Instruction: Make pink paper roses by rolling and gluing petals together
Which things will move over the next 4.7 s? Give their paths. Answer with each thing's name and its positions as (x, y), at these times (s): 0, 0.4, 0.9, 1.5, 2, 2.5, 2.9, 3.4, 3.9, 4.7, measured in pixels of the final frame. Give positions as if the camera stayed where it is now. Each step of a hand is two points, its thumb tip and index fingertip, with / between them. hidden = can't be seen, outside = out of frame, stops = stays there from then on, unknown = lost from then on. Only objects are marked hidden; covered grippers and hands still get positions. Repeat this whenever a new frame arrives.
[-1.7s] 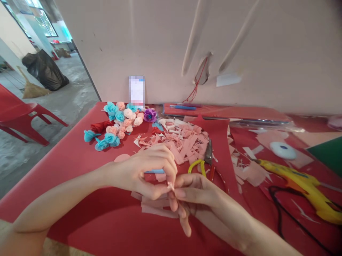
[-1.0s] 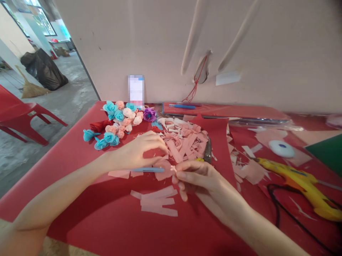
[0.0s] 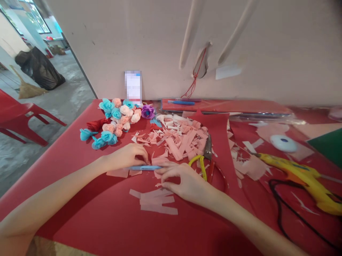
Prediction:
small pink paper rosebud: (159, 185) (159, 185) (159, 185) (164, 170) (179, 193) (197, 168) (192, 172) (192, 171) (190, 171) (188, 174)
pink paper petal: (158, 161) (158, 161) (157, 161) (158, 160) (186, 175) (188, 161) (191, 167) (191, 166) (190, 168) (189, 172)
left hand: (147, 163)/(148, 166) (148, 160)/(149, 167) (146, 156)/(148, 161) (154, 157)/(151, 159) (176, 174)/(177, 173) (175, 154)/(191, 158) (181, 169)/(200, 168) (183, 173)/(207, 167) (183, 173)/(209, 173) (187, 172)/(195, 180)
right hand: (163, 182)/(159, 190) (163, 182)/(160, 191) (161, 183)/(158, 191) (168, 169)/(162, 174) (190, 188)/(180, 197) (194, 170)/(196, 176) (192, 175)/(191, 175) (190, 176)/(190, 174) (186, 173)/(187, 177) (185, 173)/(185, 169)

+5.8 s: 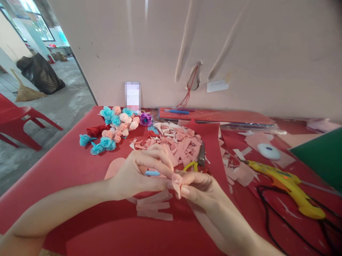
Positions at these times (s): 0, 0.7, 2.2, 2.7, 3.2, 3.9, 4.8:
small pink paper rosebud: (176, 180) (171, 183) (171, 186) (168, 206) (176, 187) (177, 182) (174, 188)
left hand: (176, 185)/(185, 191) (171, 181)/(170, 187) (171, 181)/(172, 185) (167, 204)/(169, 207) (173, 184)/(177, 189) (172, 181)/(167, 182) (166, 178)/(164, 187)
right hand: (177, 188)/(184, 191) (174, 188)/(171, 189) (171, 191)/(174, 188) (167, 213)/(169, 209) (171, 191)/(176, 193) (173, 188)/(178, 189) (169, 196)/(174, 195)

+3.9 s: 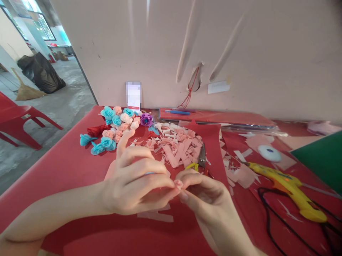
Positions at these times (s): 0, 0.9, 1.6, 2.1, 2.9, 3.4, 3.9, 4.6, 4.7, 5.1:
small pink paper rosebud: (178, 184) (176, 190) (175, 192) (175, 192) (179, 199) (183, 199) (182, 191) (179, 194) (179, 194) (176, 201)
left hand: (174, 182)/(168, 184) (168, 180)/(166, 188) (169, 183)/(168, 192) (165, 184)/(171, 199) (173, 188)/(167, 196) (172, 186)/(176, 192) (181, 184)/(178, 191) (178, 190)/(176, 198) (178, 189)/(175, 197) (175, 197)/(173, 204)
right hand: (175, 190)/(180, 191) (171, 197)/(176, 197) (175, 193)/(177, 197) (174, 195)/(177, 198) (173, 197)/(176, 202) (174, 195)/(179, 199) (178, 196)/(182, 192) (173, 193)/(174, 190) (169, 195)/(171, 190) (170, 201)/(170, 199)

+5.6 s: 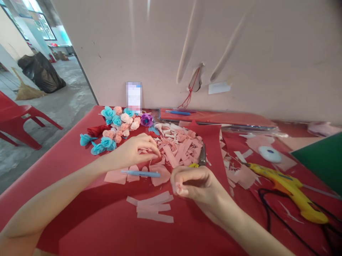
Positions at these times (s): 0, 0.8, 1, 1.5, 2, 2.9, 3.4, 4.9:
small pink paper rosebud: (179, 188) (159, 180) (161, 176) (161, 171) (156, 185) (161, 175) (198, 197) (195, 182)
pink paper petal: hidden (145, 170) (145, 170) (145, 170) (146, 168) (149, 160) (191, 174) (197, 178)
left hand: (156, 155)/(159, 159) (136, 166)/(137, 167) (137, 167)/(137, 168) (145, 169)/(145, 171) (145, 167)/(145, 170) (146, 156)/(146, 158) (185, 172)/(187, 175) (195, 183)/(203, 190)
right hand: (172, 190)/(177, 195) (161, 181)/(156, 184) (162, 176)/(158, 178) (164, 172)/(162, 176) (160, 181)/(156, 190) (165, 174)/(160, 179) (192, 185)/(191, 191) (193, 179)/(196, 174)

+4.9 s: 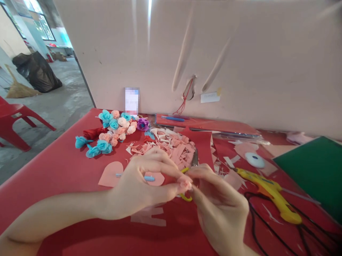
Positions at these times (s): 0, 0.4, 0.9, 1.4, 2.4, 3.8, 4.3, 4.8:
small pink paper rosebud: (185, 183) (185, 183) (188, 180) (184, 185) (181, 183) (178, 207) (176, 204) (171, 203)
pink paper petal: (186, 179) (187, 179) (191, 188) (187, 194) hidden hidden hidden hidden
left hand: (185, 184)/(192, 190) (185, 183)/(189, 192) (184, 180)/(191, 185) (186, 187)/(193, 190) (184, 185)/(184, 191) (173, 193)/(178, 206) (168, 195)/(179, 208) (166, 190)/(170, 203)
right hand: (184, 181)/(186, 176) (185, 181)/(184, 185) (183, 183)/(187, 184) (180, 188)/(183, 187) (182, 185)/(178, 187) (174, 205)/(176, 207) (173, 200)/(172, 205) (171, 200)/(172, 205)

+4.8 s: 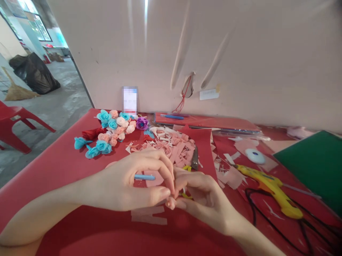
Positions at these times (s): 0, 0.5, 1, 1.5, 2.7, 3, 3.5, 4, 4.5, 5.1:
small pink paper rosebud: (170, 203) (169, 205) (169, 196) (175, 193) (181, 182) (180, 183) (178, 183) (184, 178) (183, 170) (165, 167)
left hand: (165, 190)/(169, 202) (167, 197)/(172, 210) (168, 181)/(173, 197) (165, 187)/(176, 183) (174, 181)/(173, 184) (170, 184)/(173, 186) (169, 182)/(171, 187) (164, 175)/(168, 178) (169, 172)/(169, 173) (160, 153)/(158, 156)
right hand: (170, 199)/(171, 205) (166, 204)/(166, 208) (167, 198)/(167, 202) (171, 194)/(171, 196) (178, 181)/(177, 184) (175, 181)/(175, 184) (172, 182)/(172, 185) (182, 178)/(181, 184) (180, 171)/(180, 174) (167, 168)/(165, 172)

